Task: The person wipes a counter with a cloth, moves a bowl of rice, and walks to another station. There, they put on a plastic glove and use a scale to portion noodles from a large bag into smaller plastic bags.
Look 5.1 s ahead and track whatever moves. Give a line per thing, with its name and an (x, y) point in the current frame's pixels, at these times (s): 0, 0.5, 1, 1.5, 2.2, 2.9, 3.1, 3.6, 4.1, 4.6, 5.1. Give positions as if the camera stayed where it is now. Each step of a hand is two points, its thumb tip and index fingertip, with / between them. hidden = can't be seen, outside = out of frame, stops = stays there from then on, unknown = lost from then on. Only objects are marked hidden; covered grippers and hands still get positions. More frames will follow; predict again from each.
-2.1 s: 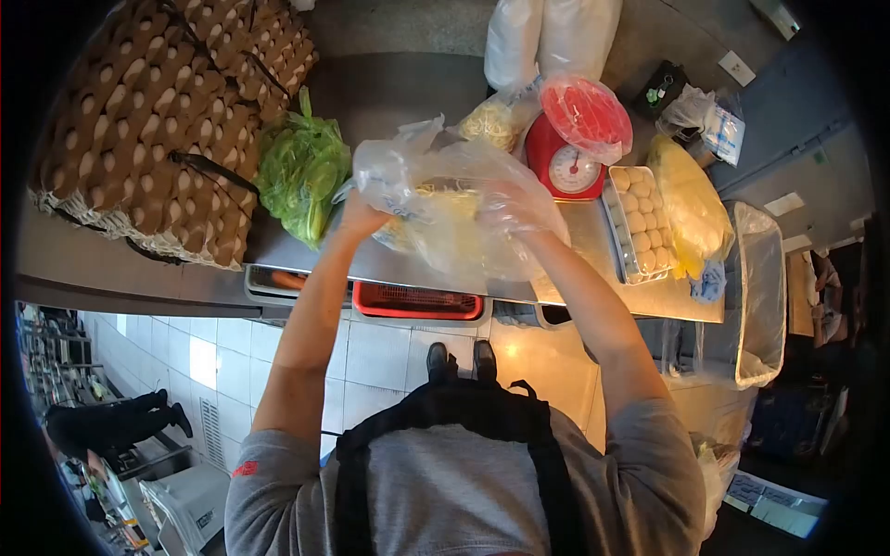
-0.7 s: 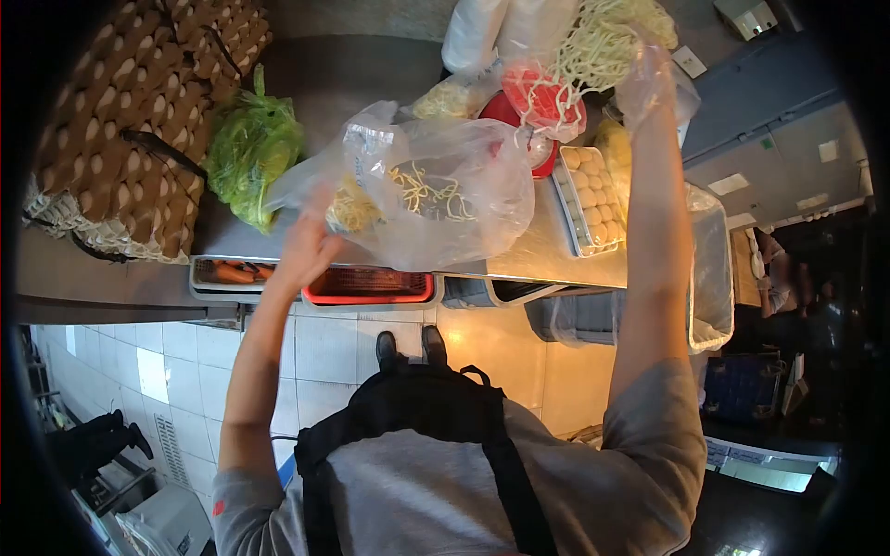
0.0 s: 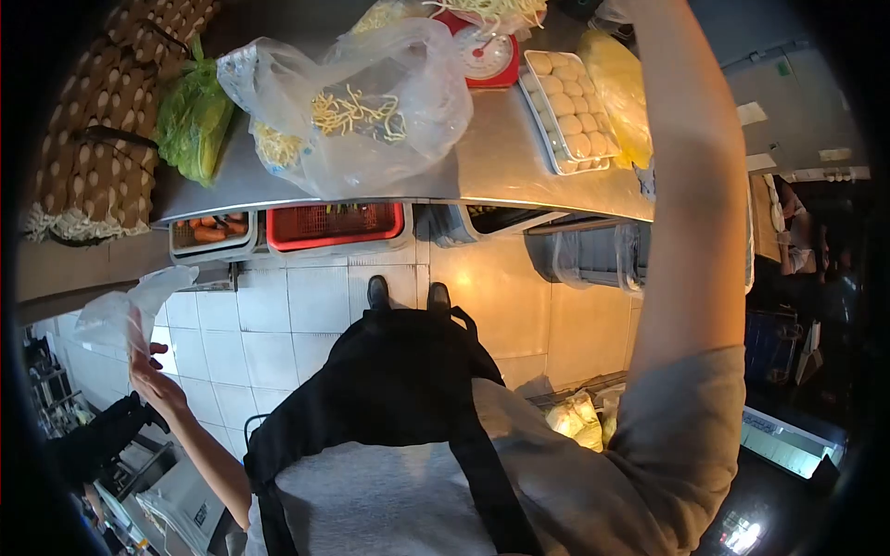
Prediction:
small clear plastic bag: (128, 309) (195, 351) (153, 385) (151, 366) (146, 361) (140, 337) (139, 337) (144, 362) (135, 316) (137, 322) (159, 301)
left hand: (134, 364)/(133, 316) (209, 368)/(204, 358) (191, 401)/(170, 382) (178, 391)/(167, 379) (178, 388)/(166, 375) (171, 379)/(163, 358) (172, 387)/(163, 364) (181, 397)/(170, 383) (155, 349)/(151, 335) (156, 352)/(151, 341) (176, 342)/(179, 337)
right hand: outside (673, 31)/(648, 16) (556, 10)/(553, 4) outside outside (483, 89)/(476, 93) (468, 109)/(464, 112) (538, 39)/(534, 53) outside outside (416, 34)/(416, 34)

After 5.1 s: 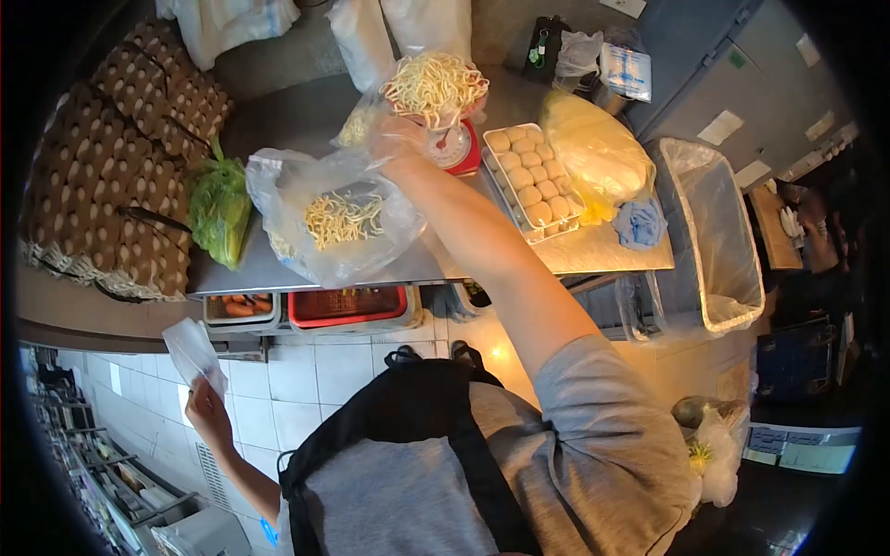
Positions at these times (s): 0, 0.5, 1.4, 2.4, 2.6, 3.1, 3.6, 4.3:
small clear plastic bag: (193, 353) (178, 381) (173, 350) (194, 313) (191, 319) (180, 341) (135, 244) (356, 131)
few noodle strands: hidden hidden hidden hidden (453, 34) outside hidden hidden
left hand: (204, 385)/(207, 382) (194, 409)/(190, 400) (187, 383)/(185, 373) (179, 367)/(178, 346) (181, 370)/(184, 346) (177, 389)/(175, 365) (177, 266)/(174, 225) (342, 161)/(347, 157)
right hand: (378, 141)/(380, 140) (383, 34)/(390, 37) (343, 171)/(350, 165) (444, 36)/(453, 48) (455, 12)/(464, 13) unknown

